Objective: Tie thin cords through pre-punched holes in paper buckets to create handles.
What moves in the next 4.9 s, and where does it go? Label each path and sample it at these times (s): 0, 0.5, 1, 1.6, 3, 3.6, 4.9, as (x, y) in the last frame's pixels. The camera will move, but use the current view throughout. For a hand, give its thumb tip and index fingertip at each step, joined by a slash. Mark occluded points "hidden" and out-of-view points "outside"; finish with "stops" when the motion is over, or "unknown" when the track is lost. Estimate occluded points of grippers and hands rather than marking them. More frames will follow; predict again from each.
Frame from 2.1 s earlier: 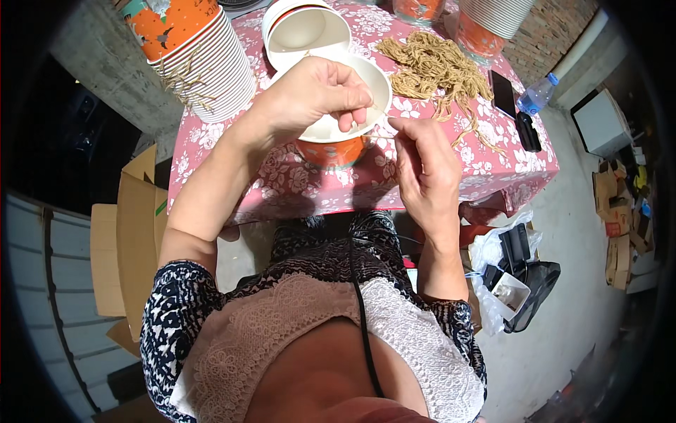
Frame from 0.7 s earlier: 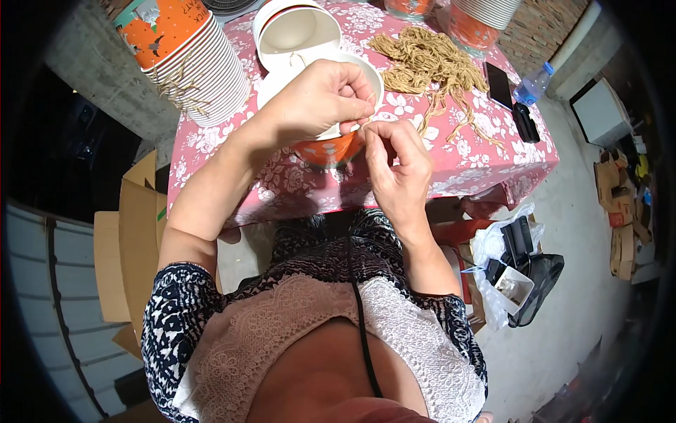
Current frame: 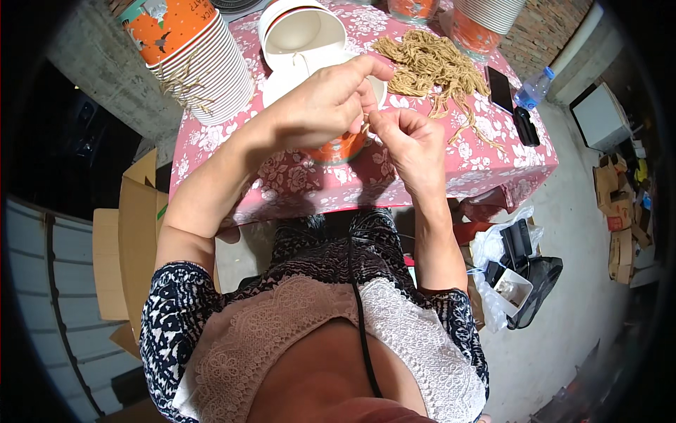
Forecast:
orange printed paper bucket: (327, 110) (326, 106) (324, 102) (326, 98) (326, 95) stops
left hand: (356, 99)/(387, 80) (355, 102)/(377, 84) (359, 124)/(354, 121) (354, 127)/(351, 127) (350, 128)/(347, 129) (345, 126)/(346, 125) (354, 122)/(356, 120)
right hand: (375, 115)/(374, 134) (376, 116)/(371, 126) (380, 112)/(371, 124) (381, 121)/(377, 108) (376, 128)/(379, 118) (370, 128)/(375, 127) (366, 133)/(369, 126)

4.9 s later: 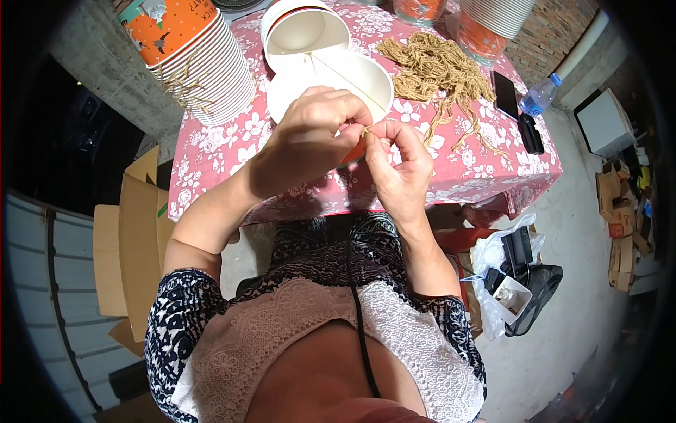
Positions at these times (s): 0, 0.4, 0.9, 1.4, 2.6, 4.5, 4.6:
thin tan cord: (367, 127) (367, 127) (368, 128) (371, 127) (373, 125) (385, 130) (385, 133)
left hand: (357, 129)/(360, 127) (360, 129)/(360, 131) (358, 129)/(357, 129) (359, 131)/(356, 137) (365, 129)/(362, 137) (366, 134)/(364, 125) (374, 138)/(374, 124)
right hand: (369, 139)/(373, 133) (369, 139)/(372, 132) (367, 137)/(371, 134) (374, 131)/(380, 132) (376, 139)/(378, 138) (410, 138)/(409, 114) (405, 131)/(407, 98)

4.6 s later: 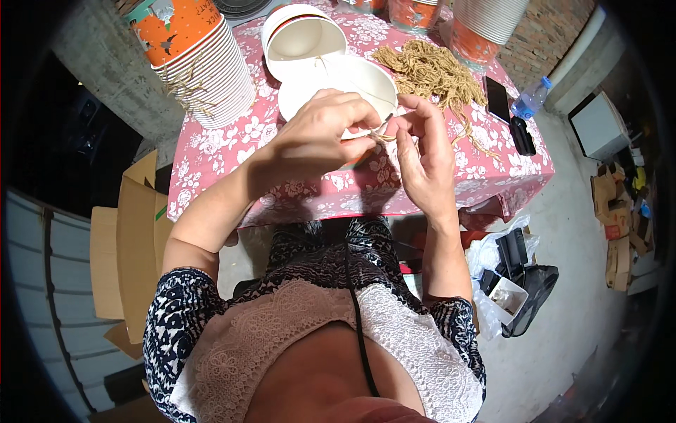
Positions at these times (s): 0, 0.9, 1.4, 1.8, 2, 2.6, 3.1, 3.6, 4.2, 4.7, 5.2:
orange printed paper bucket: (339, 102) (347, 104) (352, 106) (353, 106) (353, 106) (354, 174) (371, 204) outside (111, 15) stops
thin tan cord: (380, 134) (396, 125) (403, 119) (375, 120) (375, 120) hidden hidden hidden hidden hidden hidden
left hand: (371, 139)/(370, 126) (367, 145)/(360, 143) (375, 141)/(370, 138) (344, 119)/(340, 116) (281, 108)/(284, 108) (258, 180)/(242, 115) (283, 164)/(293, 181) outside unknown
right hand: (400, 132)/(402, 100) (438, 113)/(435, 86) (429, 109)/(424, 81) (444, 96)/(435, 66) (410, 131)/(398, 103) (414, 119)/(401, 126) (398, 131)/(390, 139) (399, 117)/(384, 120) (399, 132)/(388, 137) (400, 139)/(388, 145) (399, 138)/(387, 143)

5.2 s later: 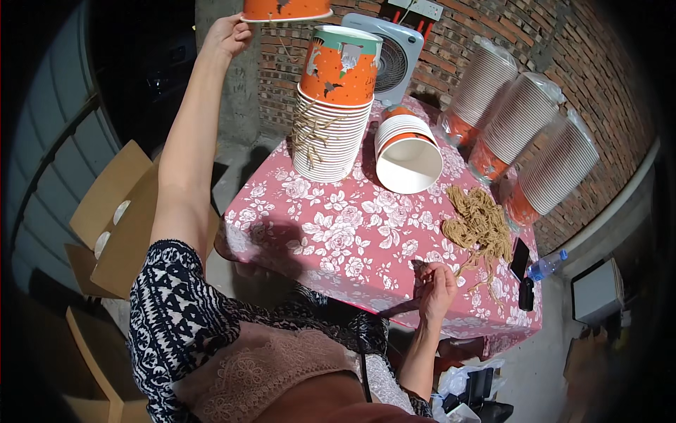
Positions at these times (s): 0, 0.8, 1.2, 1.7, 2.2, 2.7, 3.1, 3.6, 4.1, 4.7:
orange printed paper bucket: (286, 10) (356, 55) (340, 80) (375, 106) stops
orange printed paper bucket: (409, 164) (409, 164) (409, 164) (412, 163) (420, 184) (414, 209) stops
left hand: (244, 13)/(246, 13) (334, 1)/outside (335, 25)/(323, 28) (396, 146)/(391, 129) (382, 165)/(395, 143) (372, 183)/(374, 174) (355, 241)/(361, 244) (356, 251)/(361, 254) stops
right hand: (441, 266)/(430, 266) (441, 269)/(430, 270) (435, 269)/(426, 268) (433, 270)/(423, 269) (426, 272)/(418, 270) (473, 312)/(472, 310) (462, 293)/(465, 289) (455, 280)/(456, 274) (457, 277)/(457, 282) (465, 273)/(462, 275)

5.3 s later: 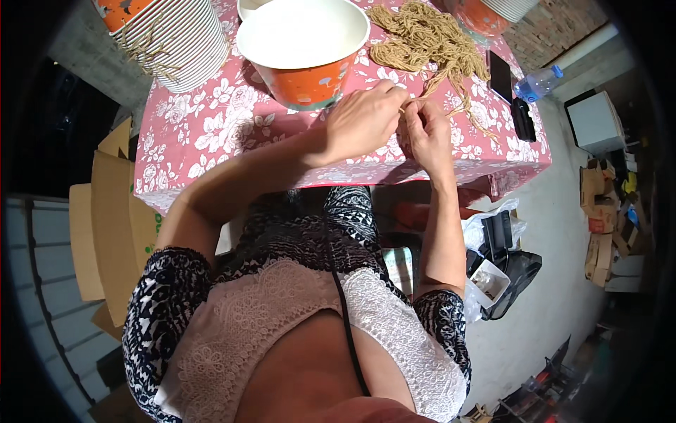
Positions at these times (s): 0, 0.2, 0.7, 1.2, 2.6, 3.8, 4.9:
orange printed paper bucket: (304, 50) (304, 50) (304, 50) (304, 50) (304, 50) (302, 62) (309, 76)
thin tan cord: (408, 105) (411, 100) (402, 111) (382, 118) (325, 168) hidden hidden
left hand: (392, 110)/(398, 99) (394, 107)/(392, 105) (393, 112)/(392, 113) (348, 126)/(339, 130) (253, 83)/(260, 46) (262, 44)/(268, 45) (278, 59)/(271, 62)
right hand: (408, 110)/(407, 112) (405, 112)/(406, 114) (404, 115)/(404, 111) (399, 111)/(401, 113) (314, 246)/(314, 243) (357, 132)/(386, 94) (380, 93)/(396, 66)

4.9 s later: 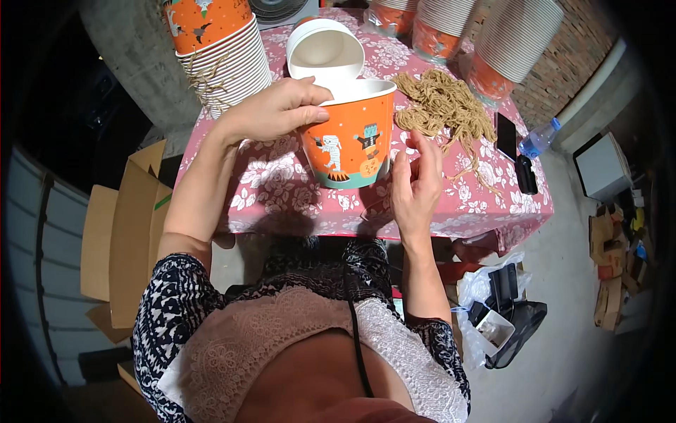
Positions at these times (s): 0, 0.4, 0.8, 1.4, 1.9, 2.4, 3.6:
orange printed paper bucket: (348, 133) (361, 147) (369, 145) (343, 124) stops
thin tan cord: hidden hidden hidden (418, 152) (385, 172) (378, 202) (374, 146)
left hand: (325, 115)/(319, 117) (355, 120)/(348, 126) (331, 104)/(334, 110) (343, 143)/(346, 143) (383, 200)/(374, 163) (365, 181)/(373, 177) (362, 137)/(363, 132)
right hand: (403, 153)/(417, 130) (394, 127)/(409, 99) (427, 120)/(424, 119) (432, 161)/(424, 142) (408, 172)/(411, 144) (391, 174)/(382, 158) (382, 150)/(379, 153)

